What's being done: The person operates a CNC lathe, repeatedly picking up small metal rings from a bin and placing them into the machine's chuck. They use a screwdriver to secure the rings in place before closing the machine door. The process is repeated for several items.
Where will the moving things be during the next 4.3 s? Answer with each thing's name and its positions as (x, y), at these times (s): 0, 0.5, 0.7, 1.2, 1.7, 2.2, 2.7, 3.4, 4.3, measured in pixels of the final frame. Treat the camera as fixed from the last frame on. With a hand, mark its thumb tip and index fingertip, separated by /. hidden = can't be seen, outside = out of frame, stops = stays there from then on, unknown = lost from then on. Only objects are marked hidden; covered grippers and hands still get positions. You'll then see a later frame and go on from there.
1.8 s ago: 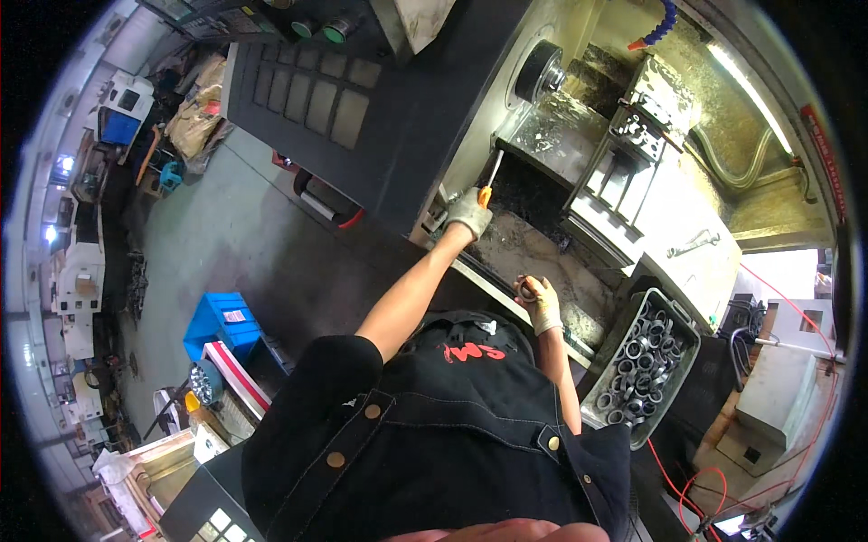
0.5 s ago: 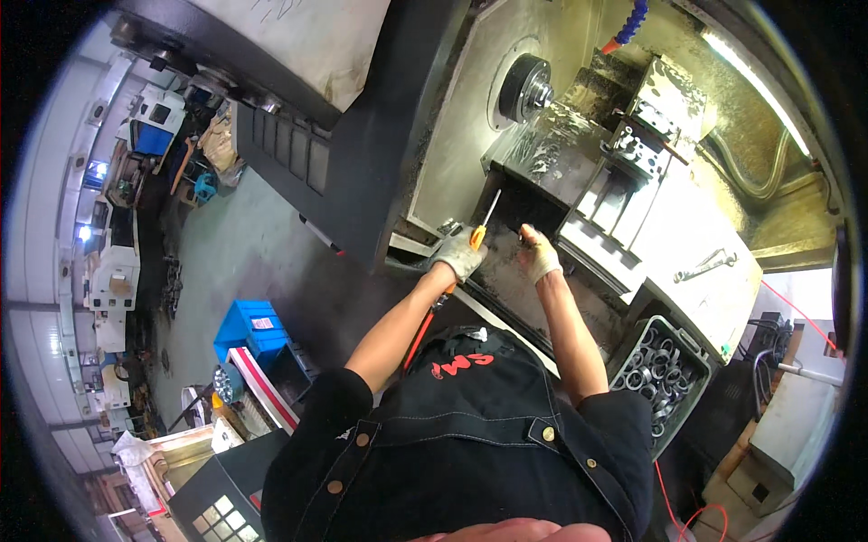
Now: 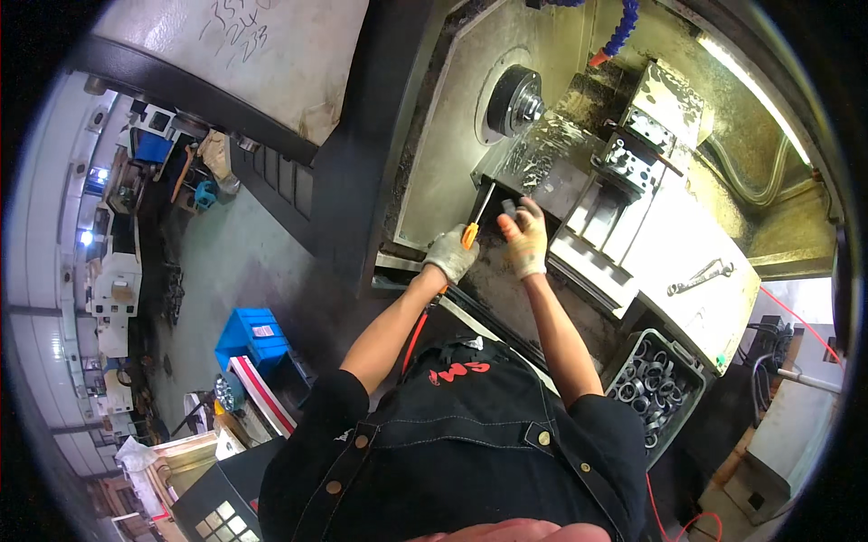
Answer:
orange air blow gun with red hose: (471, 233) (474, 229) (487, 218) (496, 211) (502, 210) (505, 164) (509, 170) (509, 183) (466, 262)
small metal ring: (510, 209) (529, 165) (532, 158) (539, 143) (545, 128) (541, 126) (548, 119) (544, 123) (545, 110)
small metal ring: (533, 107) (533, 107) (533, 107) (541, 110) (540, 125) (539, 141) (545, 138) (547, 140) hidden
left hand: (474, 243)/(465, 233) (480, 237)/(470, 230) (488, 227)/(478, 219) (493, 220)/(483, 213) (499, 219)/(492, 213) (504, 174)/(494, 165) (505, 180)/(496, 173) (506, 195)/(496, 185) (471, 266)/(462, 256)
right hand: (503, 217)/(513, 213) (544, 147)/(541, 147) (550, 106)/(549, 111) (540, 99)/(546, 108) (557, 110)/(550, 114) (546, 116)/(544, 118) (545, 118)/(548, 117) (547, 117)/(546, 118) (532, 120)/(546, 105)

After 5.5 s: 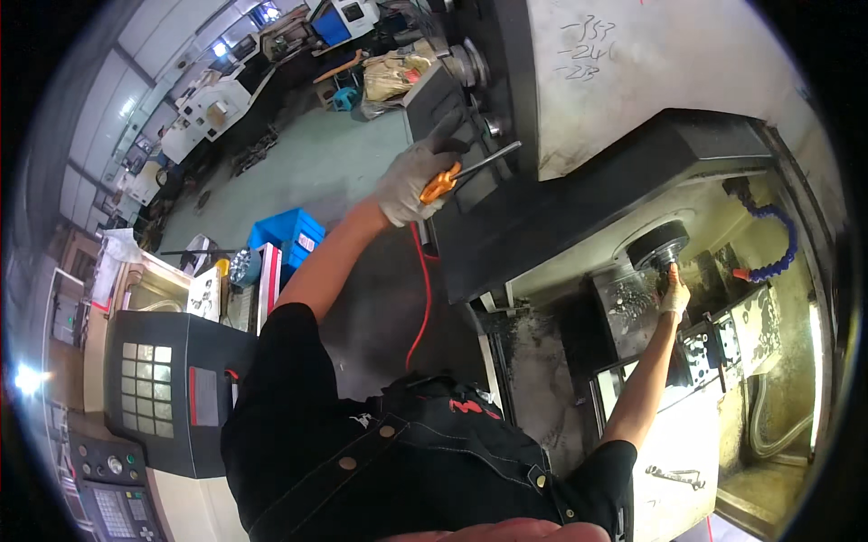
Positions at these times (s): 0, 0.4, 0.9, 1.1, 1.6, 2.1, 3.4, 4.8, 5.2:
orange air blow gun with red hose: (441, 184) (442, 180) (452, 179) (457, 172) (500, 191) (402, 283) (290, 357) (276, 352) (270, 371)
small metal ring: hidden hidden hidden hidden hidden (493, 348) (322, 291) (260, 304) (253, 313)
dark sliding lathe door with grid window: (509, 217) (509, 217) (509, 217) (509, 217) (501, 220) (462, 253) (406, 359) hidden hidden
left hand: (449, 186)/(460, 155) (457, 185)/(463, 148) (462, 188)/(475, 154) (463, 185)/(469, 145) (506, 205)/(508, 179) (417, 300)/(423, 272) (296, 358)/(296, 348) (277, 352)/(277, 353) (271, 371)/(272, 371)
right hand: (670, 264)/(668, 265) (663, 268)/(664, 267) (660, 269)/(665, 271) (667, 274)/(678, 272) (460, 322)/(475, 298) (473, 343)/(485, 331) (326, 288)/(325, 275) (256, 295)/(257, 303) (249, 302)/(251, 313)

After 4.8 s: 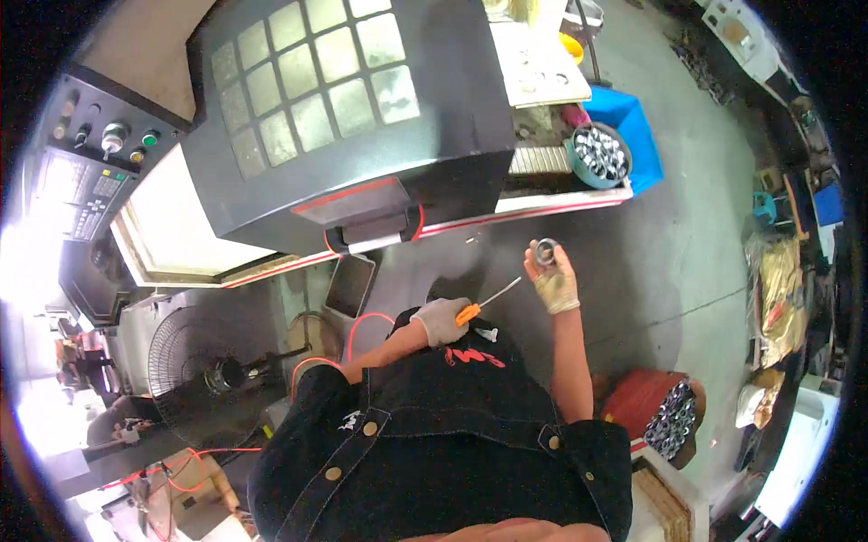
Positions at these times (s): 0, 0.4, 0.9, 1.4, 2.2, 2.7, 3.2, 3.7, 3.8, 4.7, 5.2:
orange air blow gun with red hose: (468, 313) (438, 292) (412, 263) (366, 286) (345, 221) (335, 176) (340, 185) (344, 186) (345, 188) (346, 180) (341, 181)
small metal ring: (545, 252) (530, 232) hidden hidden (352, 146) (346, 66) (336, 86) (326, 108) (328, 111) (339, 62) (343, 57)
dark sliding lathe door with grid window: (346, 115) (346, 115) (310, 96) (252, 127) (209, 101) stops
left hand: (467, 324)/(468, 310) (438, 304)/(440, 291) (419, 269)/(419, 251) (379, 283)/(374, 268) (357, 220)/(352, 212) (342, 169)/(333, 172) (348, 181)/(336, 180) (352, 182)/(343, 181) (353, 185)/(344, 184) (354, 178)/(346, 178) (347, 178)/(340, 179)
right hand: (560, 247)/(548, 243) (549, 225)/(529, 226) (522, 148)/(510, 141) (396, 160)/(385, 166) (353, 143)/(349, 146) (323, 71)/(341, 70) (328, 96)/(326, 98) (321, 96)/(321, 93) (323, 99)/(324, 96) (322, 74)/(332, 68) (326, 69)/(335, 60)

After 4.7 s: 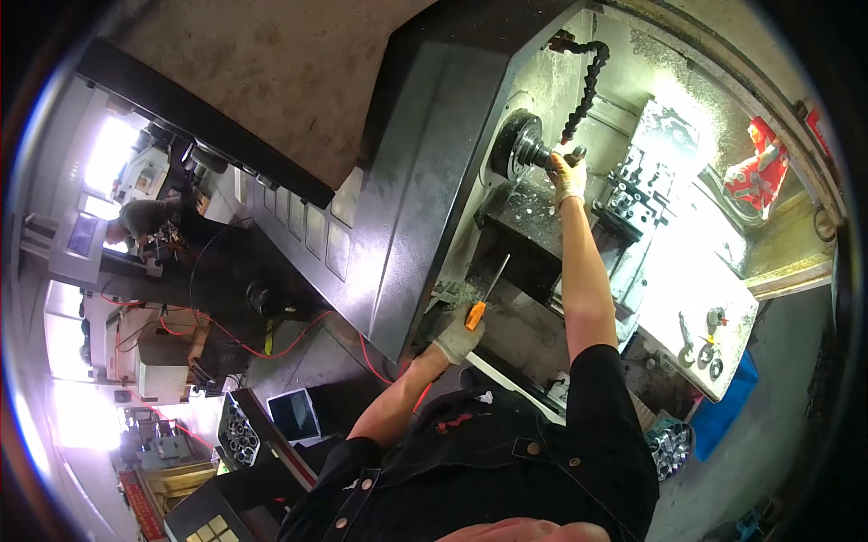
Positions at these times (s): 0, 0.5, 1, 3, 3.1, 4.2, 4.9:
orange air blow gun with red hose: (476, 314) (470, 312) (501, 262) (482, 298) (479, 302) (510, 239) (501, 245)
small metal ring: (576, 154) (584, 157) (551, 189) (560, 161) (560, 161) (555, 173) (560, 162)
small metal ring: (551, 160) (558, 161) (554, 176) hidden hidden (558, 199) hidden
left hand: (482, 322)/(478, 310) (477, 319)/(472, 307) (505, 275)/(502, 268) (490, 309)/(486, 298) (487, 312)/(484, 302) (512, 253)/(508, 249) (503, 258)/(498, 252)
right hand: (551, 153)/(566, 152) (559, 156)/(575, 151) (564, 163)/(552, 173) (543, 168)/(562, 149) (544, 169)/(562, 149) (560, 173)/(556, 169) (552, 164)/(560, 155)

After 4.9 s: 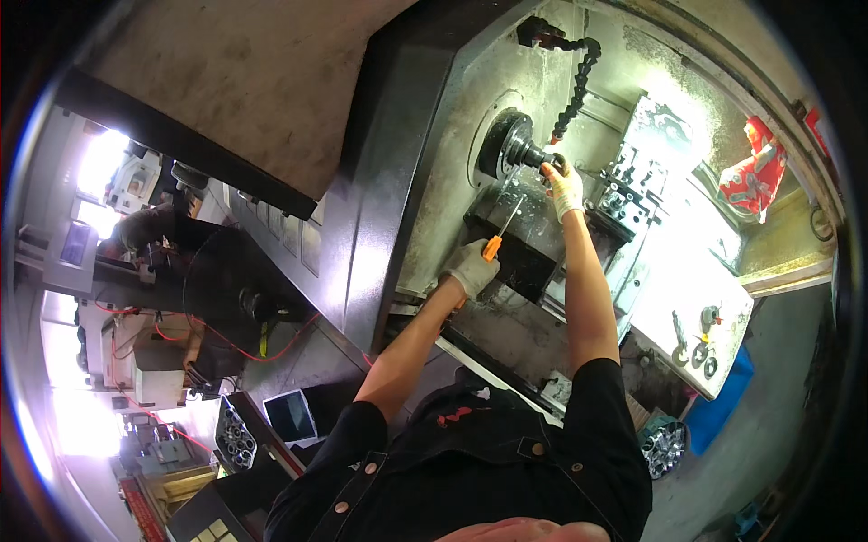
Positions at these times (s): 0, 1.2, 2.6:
orange air blow gun with red hose: (492, 247) (502, 233) (266, 248)
left hand: (495, 259)/(490, 254) (501, 247)/(496, 239) (270, 247)/(270, 223)

